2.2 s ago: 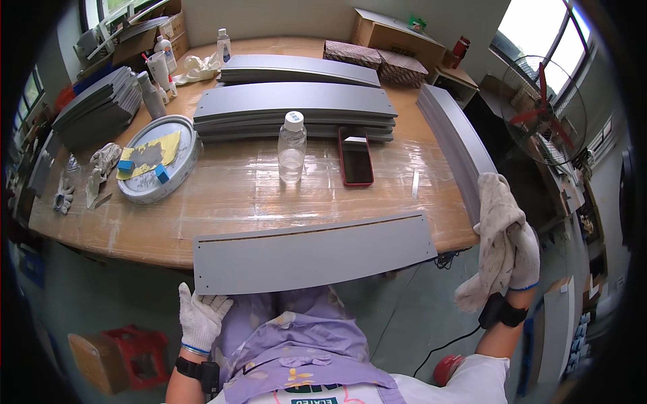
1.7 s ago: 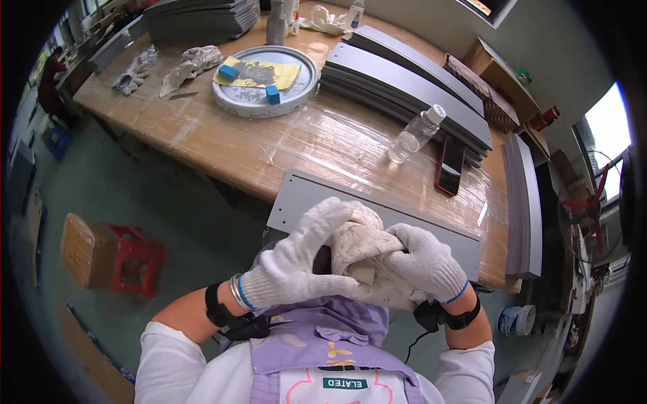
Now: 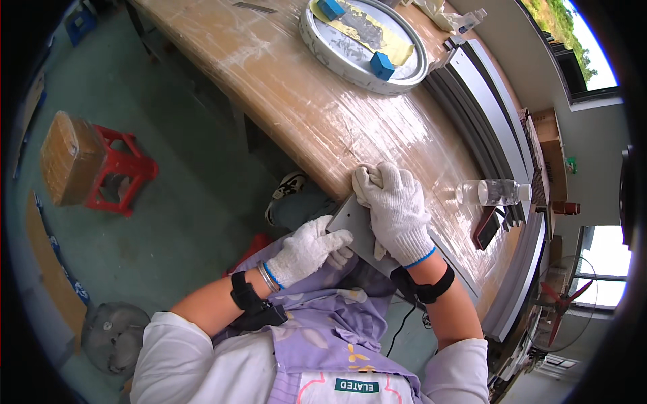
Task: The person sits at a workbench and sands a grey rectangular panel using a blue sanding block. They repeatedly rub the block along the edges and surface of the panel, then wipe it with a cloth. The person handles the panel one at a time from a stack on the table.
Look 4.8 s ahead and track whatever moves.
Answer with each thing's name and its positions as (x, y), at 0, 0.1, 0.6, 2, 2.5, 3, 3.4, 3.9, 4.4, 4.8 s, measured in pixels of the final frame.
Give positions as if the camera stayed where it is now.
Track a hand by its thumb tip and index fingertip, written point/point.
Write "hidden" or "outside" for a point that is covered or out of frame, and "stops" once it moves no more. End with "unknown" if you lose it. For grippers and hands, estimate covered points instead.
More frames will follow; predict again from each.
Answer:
grey rectangular panel: (406, 252) (416, 249) (404, 254) (415, 262) (406, 265) (404, 258) (395, 251) (397, 253) (405, 254) (425, 263)
off-white wiping cloth: (370, 188) (349, 213) (374, 195) (402, 232) (486, 314) (482, 311) (474, 303) (472, 306) (473, 321) (468, 329)
left hand: (348, 234)/(347, 239) (348, 232)/(348, 237) (347, 238)/(347, 234) (343, 207)/(346, 207) (329, 199)/(326, 207) (326, 192)/(323, 202) (317, 182)/(311, 193) (332, 188)/(318, 192) (333, 187)/(320, 194) (373, 276)/(404, 245)
right hand: (368, 204)/(360, 177) (349, 221)/(345, 202) (379, 212)/(367, 182) (349, 234)/(363, 208) (488, 308)/(495, 304) (480, 303)/(484, 300) (471, 299)/(479, 293) (466, 304)/(472, 298) (469, 319)/(475, 315) (477, 318)/(490, 309)

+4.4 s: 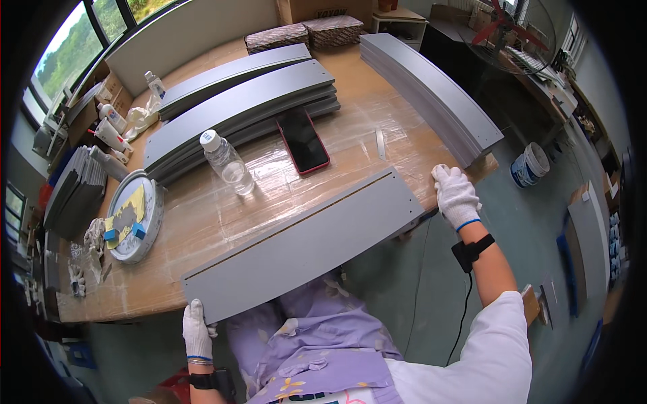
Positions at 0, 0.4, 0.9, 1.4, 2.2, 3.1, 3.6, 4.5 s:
grey rectangular panel: (308, 247) (288, 254) (292, 250) (298, 220) (292, 255) (269, 277) (209, 302) (203, 295)
off-white wiping cloth: (442, 182) (400, 228) (426, 213) (281, 179) (442, 171) (222, 303) (209, 199) (209, 199)
left hand: (195, 300)/(203, 306) (255, 315)/(228, 287) (222, 309)/(225, 291) (206, 276)/(194, 269) (193, 297)/(206, 291) (192, 317)/(220, 290) (174, 330)/(208, 297) (176, 330)/(192, 298)
right hand: (440, 184)/(439, 173) (396, 209)/(392, 184) (431, 186)/(435, 163) (273, 194)/(258, 176) (432, 150)/(423, 147) (184, 309)/(170, 295) (230, 302)/(201, 267) (253, 302)/(215, 288)

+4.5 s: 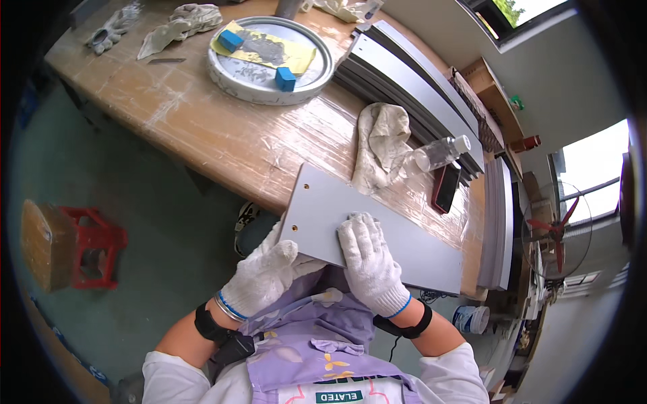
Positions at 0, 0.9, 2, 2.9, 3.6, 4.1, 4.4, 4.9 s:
grey rectangular panel: (382, 238) (398, 252) (397, 259) (375, 230) (363, 226) (377, 254) (377, 257) (381, 260)
blue sanding block: (285, 78) (285, 78) (285, 78) (285, 78) (292, 88) (259, 196) (255, 217) (258, 227)
left hand: (286, 239)/(308, 211) (293, 221)/(297, 216) (277, 216)/(285, 214) (303, 219)/(313, 229) (312, 220)/(323, 230) (349, 237)/(350, 234) (350, 233)/(346, 241) (358, 242)/(356, 235)
right hand: (353, 263)/(344, 226) (439, 291)/(433, 281) (440, 301)/(431, 298) (397, 224)/(390, 231) (291, 99)/(288, 87) (291, 196)/(236, 173) (284, 209)/(221, 208) (276, 222)/(226, 223)

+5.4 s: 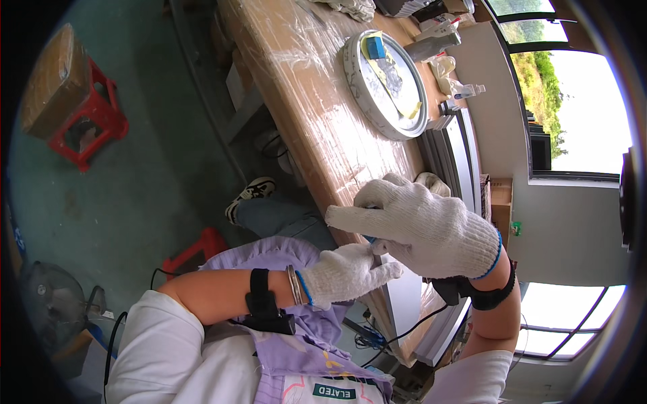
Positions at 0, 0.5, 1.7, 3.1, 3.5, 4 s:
grey rectangular panel: (403, 295) (387, 273) (370, 281) (374, 285) (375, 275) (365, 279)
blue sanding block: (372, 230) (412, 166) (378, 180) (361, 194) (333, 218) (382, 183)
left hand: (395, 280)/(385, 265) (368, 265)/(362, 262) (337, 270)/(341, 264) (356, 257)/(349, 253) (353, 257)/(349, 249) (336, 261)/(340, 255)
right hand: (379, 237)/(335, 217) (415, 175)/(417, 131) (378, 178)/(375, 159) (357, 207)/(364, 170) (340, 229)/(339, 188) (381, 192)/(391, 167)

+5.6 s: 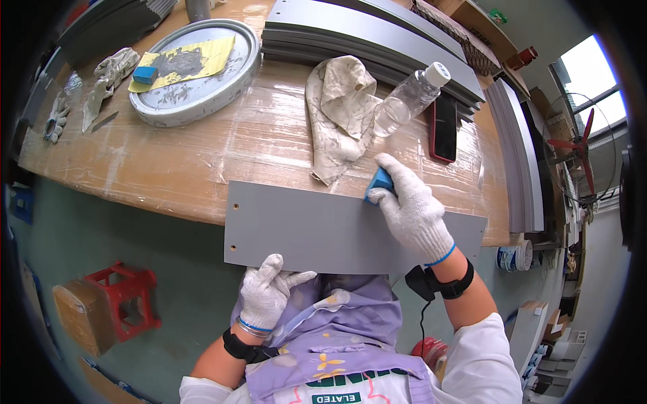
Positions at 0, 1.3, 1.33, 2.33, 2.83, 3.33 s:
grey rectangular panel: (359, 234) (414, 222) stops
blue sanding block: (380, 185) (382, 231) (370, 240) (249, 161) (242, 229) (241, 228)
white knit glove: hidden hidden hidden (386, 274) (340, 292) (325, 290)
left hand: (272, 257)/(281, 245) (348, 269)/(337, 230) (362, 267)/(353, 223) (287, 160)/(261, 148) (270, 239)/(259, 205) (266, 242)/(258, 208)
right hand: (374, 193)/(380, 157) (407, 214)/(365, 237) (393, 221)/(351, 247) (394, 299)/(371, 270) (435, 168)/(436, 143) (436, 166)/(439, 143)

